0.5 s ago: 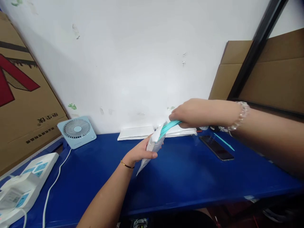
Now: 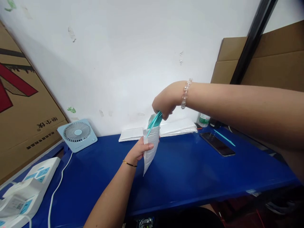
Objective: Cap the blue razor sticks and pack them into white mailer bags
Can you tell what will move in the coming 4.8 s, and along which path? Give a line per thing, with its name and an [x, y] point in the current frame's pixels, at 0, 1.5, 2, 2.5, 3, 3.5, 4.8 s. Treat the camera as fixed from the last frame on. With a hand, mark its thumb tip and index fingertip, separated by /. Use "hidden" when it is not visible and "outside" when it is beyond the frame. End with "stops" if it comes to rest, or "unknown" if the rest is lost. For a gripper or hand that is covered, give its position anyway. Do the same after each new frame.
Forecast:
white bubble mailer bag: [151, 143] [149, 144] [149, 146] [150, 139] [135, 144] [139, 129] [139, 129]
bunch of blue razor sticks: [155, 122] hidden [146, 123] hidden hidden hidden hidden
white bubble mailer bag: [178, 125] [178, 125] [178, 125] [178, 125] [178, 125] [178, 125] [188, 132]
left hand: [153, 146]/[158, 136] [151, 145]/[157, 129] [149, 145]/[156, 128] [148, 135]/[152, 130] [142, 135]/[146, 135] [130, 135]/[133, 134] [171, 160]/[162, 129]

